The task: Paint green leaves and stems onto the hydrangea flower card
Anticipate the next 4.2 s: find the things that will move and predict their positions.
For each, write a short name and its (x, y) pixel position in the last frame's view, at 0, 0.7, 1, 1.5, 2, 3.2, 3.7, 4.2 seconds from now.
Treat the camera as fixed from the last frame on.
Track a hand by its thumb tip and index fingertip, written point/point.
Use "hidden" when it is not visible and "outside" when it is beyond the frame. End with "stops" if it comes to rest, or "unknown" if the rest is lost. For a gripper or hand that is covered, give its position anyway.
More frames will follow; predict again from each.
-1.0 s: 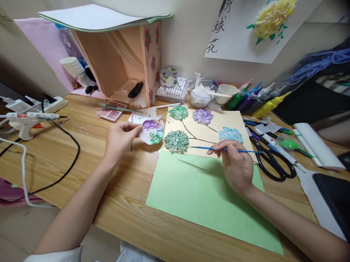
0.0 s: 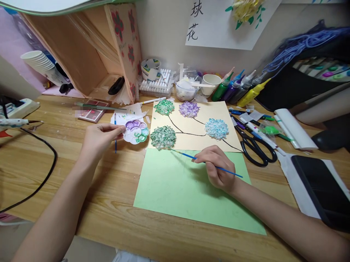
clear flower-shaped paint palette: (136, 132) (135, 132) (135, 131) (135, 131) (135, 131) (135, 130) (135, 131) (144, 134)
thin blue paintbrush: (207, 163) (206, 156) (207, 155) (208, 158) (208, 158) (206, 145) (209, 151) (200, 159)
left hand: (128, 128)/(124, 128) (128, 127)/(123, 127) (127, 128)/(123, 127) (127, 127)/(123, 127) (127, 128)/(123, 127) (126, 127)/(123, 127) (124, 127)/(123, 128) (133, 130)/(130, 132)
right hand: (206, 162)/(194, 163) (206, 155)/(195, 157) (206, 154)/(195, 156) (206, 157)/(195, 158) (206, 155)/(195, 158) (209, 142)/(197, 148) (211, 148)/(198, 152) (202, 161)/(188, 158)

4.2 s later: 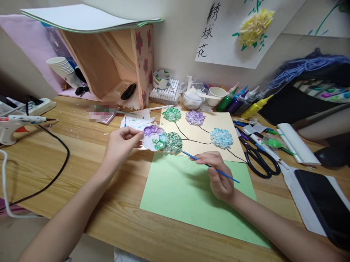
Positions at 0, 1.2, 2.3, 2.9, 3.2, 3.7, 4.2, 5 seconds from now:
clear flower-shaped paint palette: (154, 138) (161, 139) (156, 136) (147, 129) (146, 129) (146, 130) (146, 129) (151, 133)
thin blue paintbrush: (208, 165) (197, 167) (215, 166) (211, 164) (211, 165) (197, 171) (201, 167) (199, 168)
left hand: (145, 133)/(142, 135) (151, 141)/(152, 141) (146, 137)/(146, 136) (137, 130)/(136, 128) (137, 130)/(135, 128) (136, 129)/(135, 128) (137, 129)/(135, 128) (142, 132)/(141, 132)
right hand: (210, 167)/(196, 164) (200, 169)/(185, 160) (218, 169)/(202, 162) (212, 165)/(199, 162) (211, 166)/(198, 163) (198, 176)/(186, 171) (201, 170)/(189, 166) (202, 173)/(188, 166)

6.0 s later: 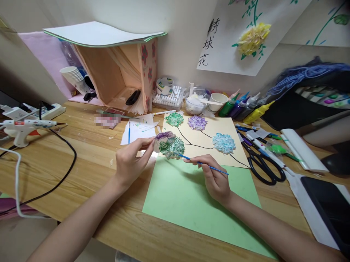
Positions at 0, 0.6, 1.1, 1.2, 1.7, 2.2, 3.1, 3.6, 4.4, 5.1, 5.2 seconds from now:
clear flower-shaped paint palette: (165, 142) (165, 143) (157, 140) (152, 137) (147, 133) stops
thin blue paintbrush: (199, 162) (200, 165) (204, 175) (205, 174) (204, 176) (203, 174) (201, 174) (205, 175) (205, 174) (205, 174) (209, 176)
left hand: (153, 145)/(155, 142) (154, 146)/(156, 144) (148, 139)/(149, 138) (143, 134)/(143, 134) (138, 131)/(138, 130) stops
right hand: (203, 164)/(192, 161) (201, 169)/(191, 162) (205, 177)/(194, 172) (206, 175)/(196, 173) (204, 176)/(197, 176) (204, 174)/(197, 175) (201, 175)/(192, 175) (206, 175)/(198, 176) stops

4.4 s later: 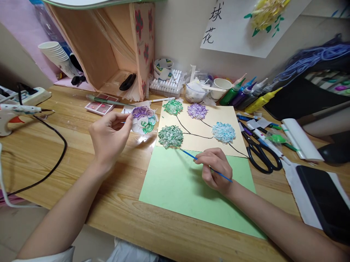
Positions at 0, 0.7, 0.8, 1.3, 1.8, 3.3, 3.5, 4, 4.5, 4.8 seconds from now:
clear flower-shaped paint palette: (143, 120) (143, 120) (144, 120) (146, 122) (160, 132) (164, 137) (166, 137) (166, 137) (163, 136) (163, 136)
thin blue paintbrush: (204, 164) (204, 164) (208, 165) (210, 165) (202, 159) (205, 152) (203, 153) (201, 153) (195, 166) (196, 174)
left hand: (134, 117)/(132, 117) (134, 118)/(132, 117) (134, 118)/(133, 117) (137, 119)/(135, 119) (149, 130)/(148, 130) (153, 134)/(154, 131) (154, 134)/(156, 132) (155, 135)/(157, 133) (154, 134)/(154, 131) (154, 132)/(153, 132)
right hand: (205, 163)/(198, 166) (207, 163)/(199, 166) (207, 163)/(199, 166) (209, 164)/(200, 166) (204, 163)/(193, 159) (212, 151)/(199, 155) (208, 151)/(195, 155) (206, 153)/(193, 155) (197, 167)/(185, 165) (199, 178)/(186, 173)

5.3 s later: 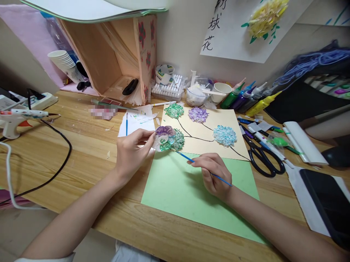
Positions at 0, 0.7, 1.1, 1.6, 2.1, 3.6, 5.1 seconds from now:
clear flower-shaped paint palette: (164, 138) (170, 141) (169, 141) (146, 124) (148, 126) (150, 127) (164, 136)
thin blue paintbrush: (201, 167) (205, 158) (204, 155) (212, 157) (191, 172) (190, 170) (198, 164)
left hand: (155, 136)/(156, 135) (158, 141)/(162, 139) (159, 140)/(160, 138) (136, 119)/(134, 119) (139, 121)/(137, 121) (141, 122)/(139, 122) (152, 139)/(155, 134)
right hand: (204, 169)/(191, 166) (206, 157)/(194, 159) (209, 152)/(196, 156) (218, 155)/(208, 160) (194, 173)/(185, 174) (191, 171)/(183, 173) (201, 168)/(189, 163)

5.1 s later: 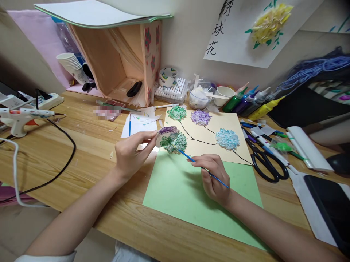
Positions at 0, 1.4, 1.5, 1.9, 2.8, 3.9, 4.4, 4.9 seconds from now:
clear flower-shaped paint palette: (167, 138) (167, 140) (167, 140) (168, 140) (171, 142) (149, 124) stops
thin blue paintbrush: (201, 167) (201, 167) (200, 168) (208, 162) (202, 176) (211, 172) (209, 170) (212, 170)
left hand: (155, 140)/(159, 136) (158, 138)/(159, 136) (159, 138)/(159, 137) (158, 140)/(160, 137) (160, 141)/(163, 140) (141, 120)/(139, 119) stops
right hand: (204, 170)/(192, 166) (201, 169)/(192, 167) (200, 170)/(191, 169) (209, 161)/(199, 160) (200, 178)/(190, 170) (210, 172)/(203, 174) (211, 171)/(204, 173) (213, 169)/(206, 173)

